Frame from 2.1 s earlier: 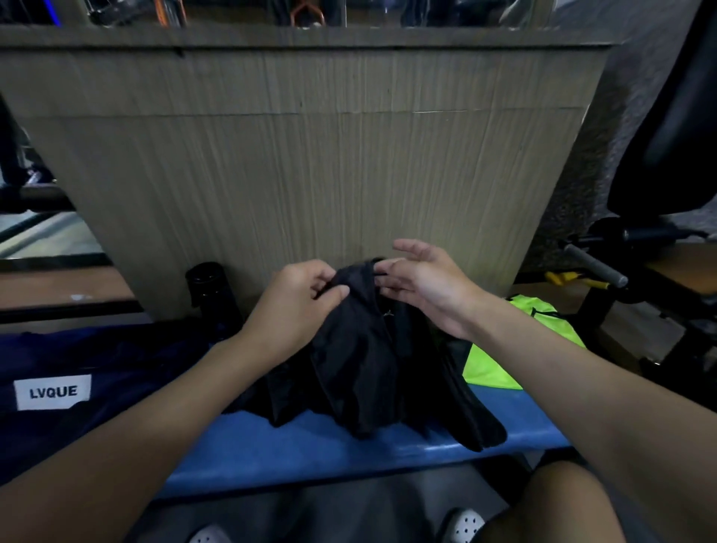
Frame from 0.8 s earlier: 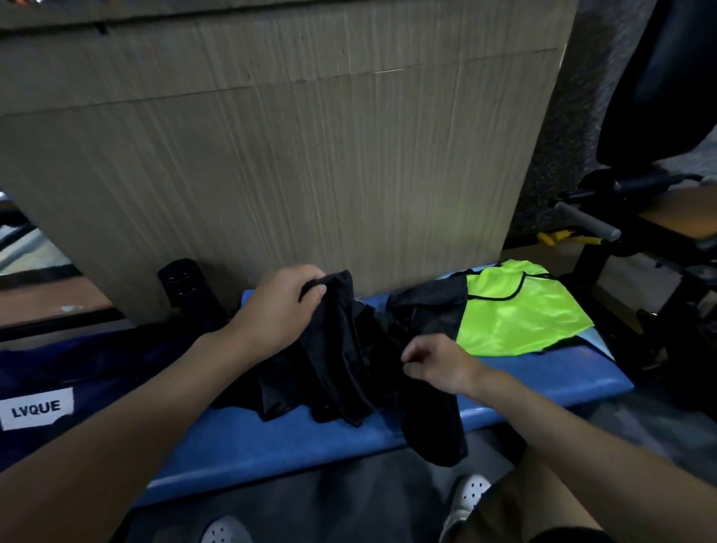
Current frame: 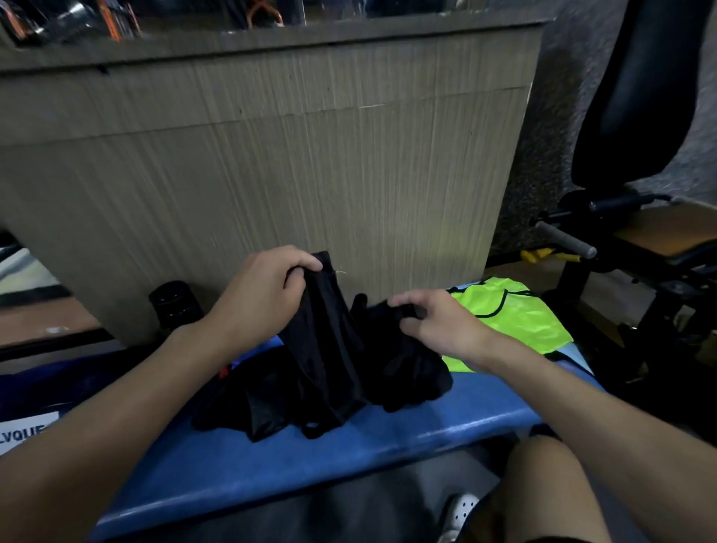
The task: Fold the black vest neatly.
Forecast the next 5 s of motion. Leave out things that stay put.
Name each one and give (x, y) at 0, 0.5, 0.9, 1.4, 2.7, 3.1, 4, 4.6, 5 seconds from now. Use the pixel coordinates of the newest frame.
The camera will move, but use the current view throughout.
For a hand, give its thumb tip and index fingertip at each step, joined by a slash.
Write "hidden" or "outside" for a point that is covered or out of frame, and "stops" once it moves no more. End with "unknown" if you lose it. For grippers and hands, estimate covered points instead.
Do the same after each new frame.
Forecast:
black vest: (330, 360) (325, 356) (317, 371) (328, 373) (340, 383) (323, 413) (332, 420) (327, 421) (327, 423)
left hand: (295, 269)/(320, 267) (325, 251)/(319, 227) (333, 292)/(321, 264) (339, 291)/(335, 281) (343, 297)/(338, 247) (294, 289)/(301, 248) (321, 282)/(325, 286) (317, 296)/(320, 296) (315, 285)/(329, 291)
right hand: (403, 326)/(384, 307) (344, 234)/(349, 241) (335, 229)/(332, 251) (355, 258)/(355, 264) (338, 238)/(338, 259) (307, 240)/(311, 245) (374, 267)/(384, 252) (344, 290)/(355, 284) (342, 287)/(366, 320)

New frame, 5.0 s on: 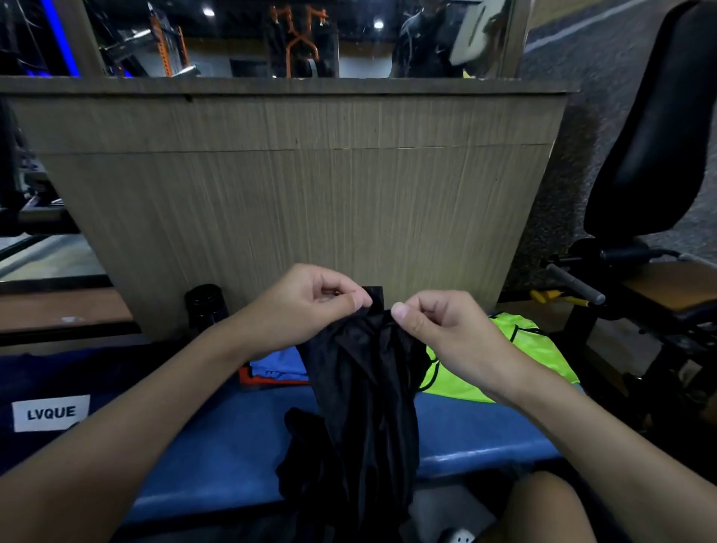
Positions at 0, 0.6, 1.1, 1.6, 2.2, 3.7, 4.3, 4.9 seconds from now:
black vest: (364, 423) (366, 420) (389, 427) (462, 480) (413, 479) (371, 420) (378, 420) (380, 421)
left hand: (361, 300)/(373, 307) (357, 331)/(372, 309) (357, 323)/(352, 303) (439, 328)/(430, 311) (376, 289)/(371, 285) (343, 274)/(346, 279) (360, 277)/(355, 279) (365, 282)/(359, 283)
right hand: (388, 305)/(403, 336) (385, 299)/(390, 315) (406, 300)/(408, 307) (465, 298)/(472, 327) (443, 304)/(447, 321) (427, 295)/(431, 291) (398, 294)/(425, 300) (389, 304)/(404, 292)

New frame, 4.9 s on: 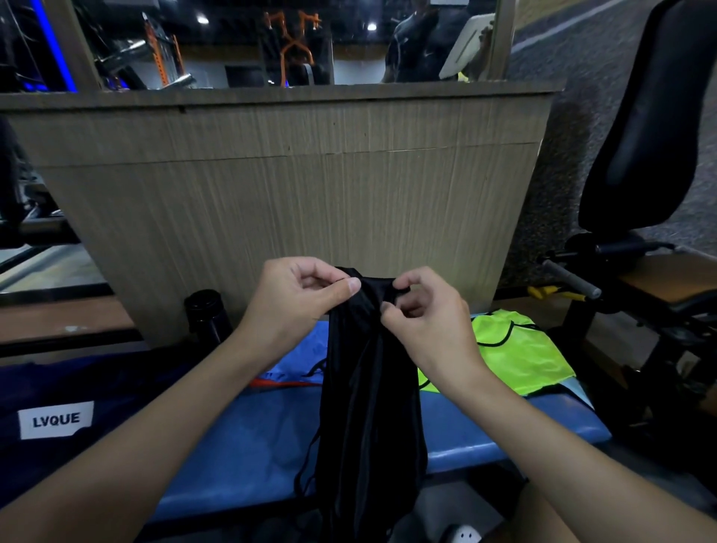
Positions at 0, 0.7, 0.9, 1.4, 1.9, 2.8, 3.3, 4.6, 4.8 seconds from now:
left hand: (355, 283)/(349, 284) (350, 278)/(347, 279) (339, 270)/(339, 270) (344, 271)/(345, 276) (345, 276)/(343, 282) (332, 288)/(330, 290) (329, 297)/(321, 286) (354, 304)/(355, 310) (359, 313)/(353, 320)
right hand: (379, 304)/(393, 292) (403, 311)/(408, 291) (435, 305)/(422, 282) (399, 297)/(402, 291) (407, 303)/(407, 305) (395, 303)/(400, 303) (399, 302)/(409, 301) (363, 307)/(366, 267) (365, 296)/(373, 305)

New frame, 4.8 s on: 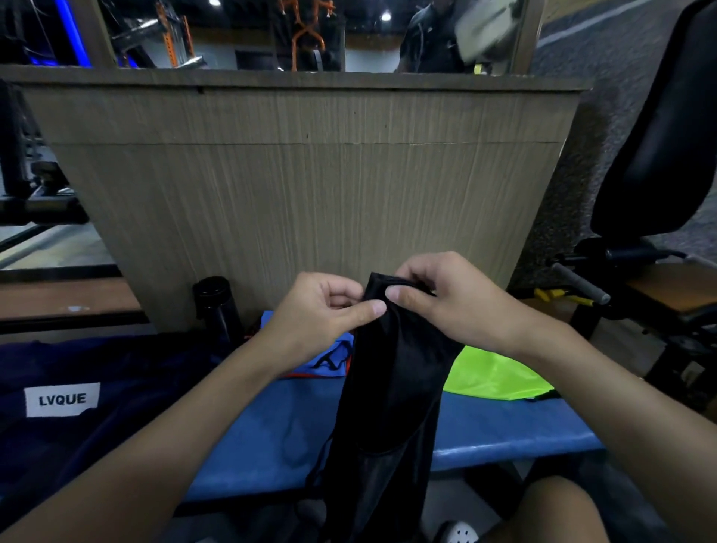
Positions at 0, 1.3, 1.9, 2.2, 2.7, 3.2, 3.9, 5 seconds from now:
black vest: (387, 425) (322, 350) (387, 342) (426, 383) (417, 391) (421, 367) (380, 380) (370, 381)
left hand: (378, 308)/(373, 315) (322, 272)/(326, 267) (416, 279)/(417, 277) (468, 324)/(467, 320) (472, 353)/(474, 349) (312, 360)/(317, 362) (279, 409)/(280, 396) (269, 384)/(270, 389)
right hand: (386, 290)/(395, 301) (444, 230)/(449, 238) (492, 275)/(496, 281) (529, 317)/(531, 316) (500, 358)/(506, 353) (362, 359)/(357, 362) (313, 419)/(307, 397) (340, 437)/(327, 422)

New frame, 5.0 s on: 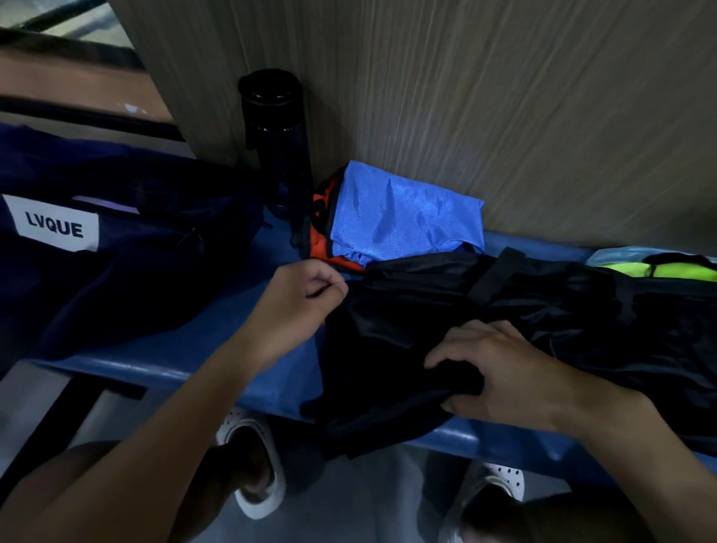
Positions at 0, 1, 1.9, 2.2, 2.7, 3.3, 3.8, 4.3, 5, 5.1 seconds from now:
black vest: (527, 341) (547, 345) (546, 344) (548, 345) (549, 349) (537, 341) (550, 342) (545, 340) (558, 354) (561, 353)
left hand: (344, 286)/(344, 295) (385, 376)/(383, 351) (386, 353)/(391, 324) (366, 299)/(374, 308) (374, 321)/(392, 321) (384, 288)/(384, 275) (404, 272)/(397, 277) (407, 271)/(406, 285) (407, 290)/(409, 302) (406, 293)/(408, 305)
right hand: (443, 406)/(423, 370) (439, 310)/(435, 292) (423, 312)/(418, 312) (424, 332)/(428, 283) (435, 344)/(421, 318) (415, 326)/(415, 314) (431, 307)/(430, 299) (429, 281)/(421, 285) (402, 416)/(407, 390) (402, 412)/(409, 398)

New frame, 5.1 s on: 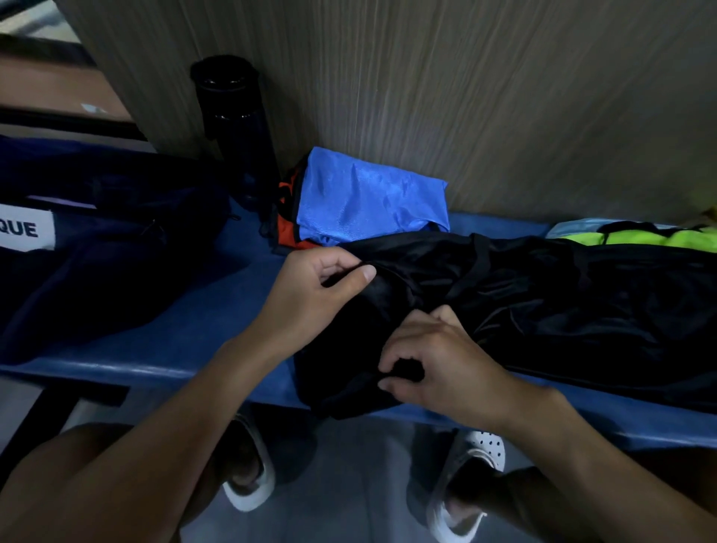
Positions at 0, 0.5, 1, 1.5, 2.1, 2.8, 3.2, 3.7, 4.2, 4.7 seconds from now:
left hand: (371, 270)/(373, 282) (370, 266)/(372, 278) (360, 261)/(363, 275) (367, 258)/(370, 273) (382, 271)/(388, 287) (368, 257)/(361, 241) (373, 241)/(368, 241) (353, 276)/(357, 272) (362, 287)/(339, 307) (367, 274)/(350, 285)
right hand: (373, 385)/(380, 372) (393, 288)/(384, 285) (387, 391)/(383, 377) (393, 346)/(384, 344) (398, 293)/(401, 294) (414, 294)/(409, 294) (424, 290)/(417, 287) (410, 309)/(407, 304) (412, 313)/(409, 311) (418, 319)/(414, 317)

